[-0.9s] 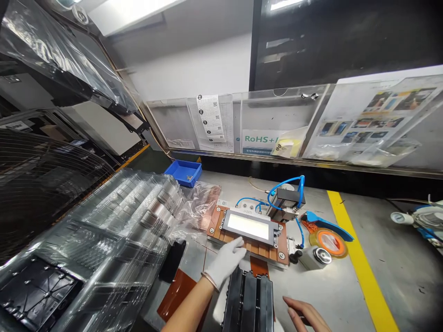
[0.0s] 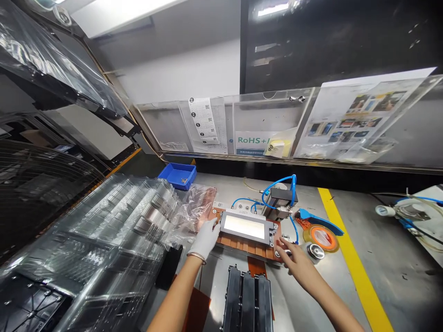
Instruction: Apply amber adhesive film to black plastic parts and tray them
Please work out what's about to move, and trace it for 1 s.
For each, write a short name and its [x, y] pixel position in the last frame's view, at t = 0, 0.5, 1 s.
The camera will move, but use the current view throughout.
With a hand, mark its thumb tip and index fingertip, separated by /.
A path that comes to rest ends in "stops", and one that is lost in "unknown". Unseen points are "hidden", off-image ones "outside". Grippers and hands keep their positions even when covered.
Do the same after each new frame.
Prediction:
black plastic part: [245, 227] [245, 265] [246, 301]
left hand: [218, 224]/[219, 219] [214, 250]/[213, 248] unknown
right hand: [279, 246]/[277, 241] [280, 280]/[274, 274] [284, 314]/[268, 294]

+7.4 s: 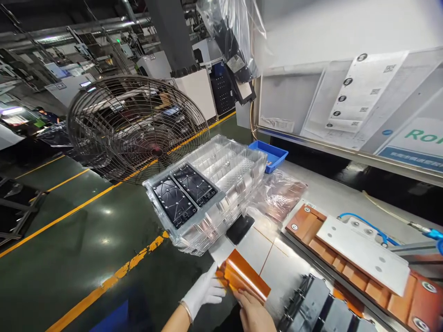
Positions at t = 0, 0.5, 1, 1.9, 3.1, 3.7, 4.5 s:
amber adhesive film: [246, 277] [277, 324] outside outside [415, 275] [417, 241] [399, 236]
clear backing liner: hidden hidden hidden [256, 274] [300, 256] stops
left hand: [222, 262]/[226, 279] [258, 288]/[264, 296] [290, 304]/[284, 308] [252, 262]/[245, 264] [315, 250]/[309, 254] [338, 230]/[324, 231] [333, 222]/[322, 222]
right hand: [248, 313]/[231, 292] [259, 288]/[255, 273] [298, 304]/[288, 295] outside outside [434, 281]/[429, 308] [408, 263]/[411, 283]

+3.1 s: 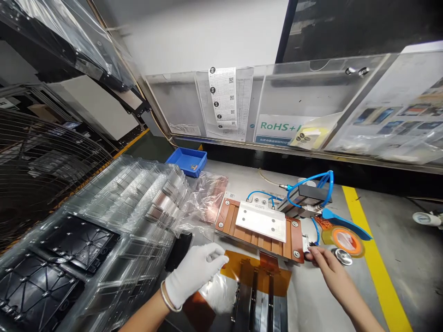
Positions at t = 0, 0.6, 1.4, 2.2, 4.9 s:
black plastic part: [244, 300] [244, 300] [244, 300] [244, 300] [260, 221]
amber adhesive film: [256, 273] [264, 229] [263, 222] [262, 222] hidden
left hand: [226, 257]/[224, 262] [242, 221]/[236, 226] [242, 212]/[235, 216] [242, 212]/[235, 216] [264, 241]/[267, 231]
right hand: [309, 248]/[307, 251] [292, 232]/[296, 250] [284, 221]/[289, 234] [282, 222]/[287, 233] [310, 276]/[302, 269]

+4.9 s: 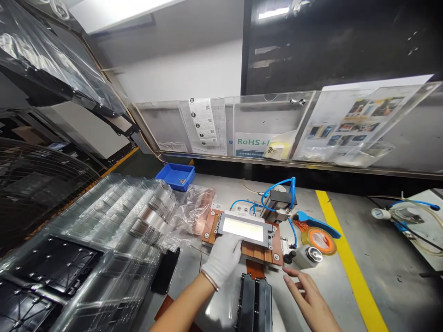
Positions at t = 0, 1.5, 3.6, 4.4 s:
black plastic part: [244, 230] [237, 294] [226, 316] [221, 316]
right hand: [286, 277]/[282, 272] [278, 311]/[268, 287] [256, 325]/[245, 310] [249, 330]/[238, 310]

